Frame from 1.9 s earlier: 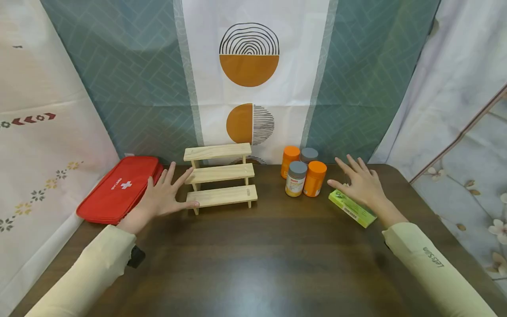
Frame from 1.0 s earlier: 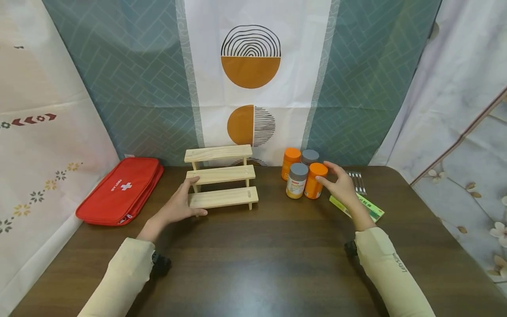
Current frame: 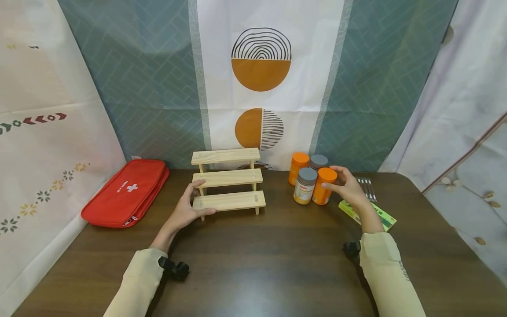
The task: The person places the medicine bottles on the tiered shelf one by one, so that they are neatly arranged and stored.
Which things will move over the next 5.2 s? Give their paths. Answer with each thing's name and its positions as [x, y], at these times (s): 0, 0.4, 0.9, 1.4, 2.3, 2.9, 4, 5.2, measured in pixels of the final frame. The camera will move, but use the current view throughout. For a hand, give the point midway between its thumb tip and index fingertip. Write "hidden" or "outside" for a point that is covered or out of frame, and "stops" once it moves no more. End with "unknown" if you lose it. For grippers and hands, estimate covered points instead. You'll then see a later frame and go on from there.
orange medicine bottle: [324, 187] [324, 186] [328, 183] [333, 180] [338, 169] [326, 156] [279, 143] [215, 137]
right hand: [324, 175] [324, 174] [331, 170] [337, 166] [343, 154] [331, 141] [278, 129] [212, 123]

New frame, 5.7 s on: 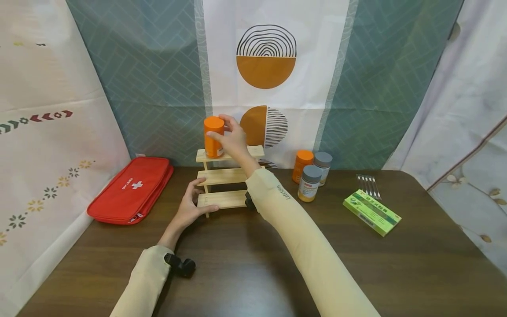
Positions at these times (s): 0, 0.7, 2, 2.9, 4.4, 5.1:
right hand: [210, 123] [207, 124] [244, 132] [301, 148] [312, 166] [310, 172]

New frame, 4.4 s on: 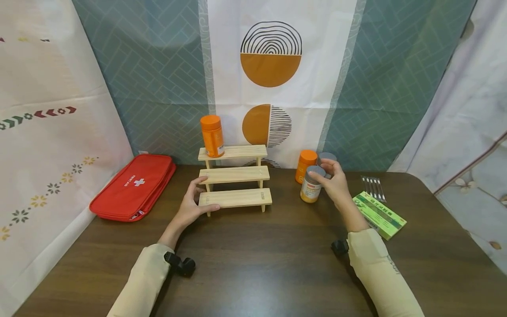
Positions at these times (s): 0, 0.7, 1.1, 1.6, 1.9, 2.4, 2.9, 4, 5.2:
gray-capped medicine bottle: [312, 184] [312, 184] [312, 185] [312, 184] [311, 185] [308, 180] [297, 166] [256, 133] [247, 135]
right hand: [316, 166] [313, 173] [313, 174] [313, 174] [312, 173] [308, 170] [298, 153] [253, 119] [243, 120]

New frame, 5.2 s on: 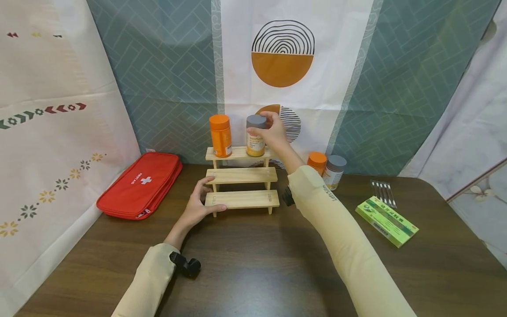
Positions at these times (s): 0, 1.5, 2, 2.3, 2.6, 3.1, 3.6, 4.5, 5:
gray-capped medicine bottle: [334, 172] [334, 172] [334, 172] [334, 172] [334, 172] [334, 172] [334, 172] [334, 172] [346, 174]
right hand: [252, 120] [276, 134] [290, 146] [293, 151] [302, 148] [335, 143] [345, 149] [336, 160] [336, 162]

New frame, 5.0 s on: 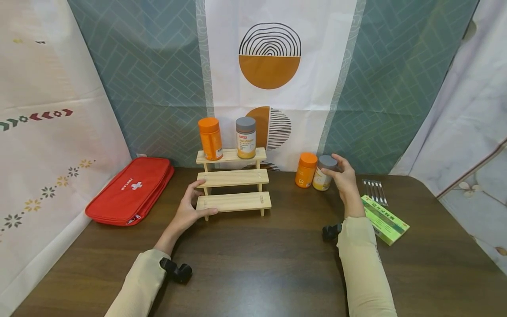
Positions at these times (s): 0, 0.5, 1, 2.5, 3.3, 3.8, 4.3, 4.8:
gray-capped medicine bottle: [324, 173] [324, 174] [325, 173] [327, 155] [297, 157] [278, 160] [253, 160] [227, 162]
right hand: [327, 162] [328, 162] [330, 162] [332, 141] [301, 142] [279, 144] [254, 144] [227, 147]

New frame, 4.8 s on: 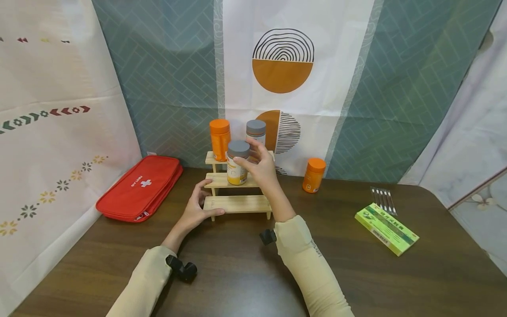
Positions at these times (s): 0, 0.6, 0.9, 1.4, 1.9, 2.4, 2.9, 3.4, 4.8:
gray-capped medicine bottle: [238, 163] [225, 165] stops
right hand: [238, 148] [223, 152] [223, 152] [223, 152] [223, 153] [231, 149] [245, 141] [267, 134] [324, 143]

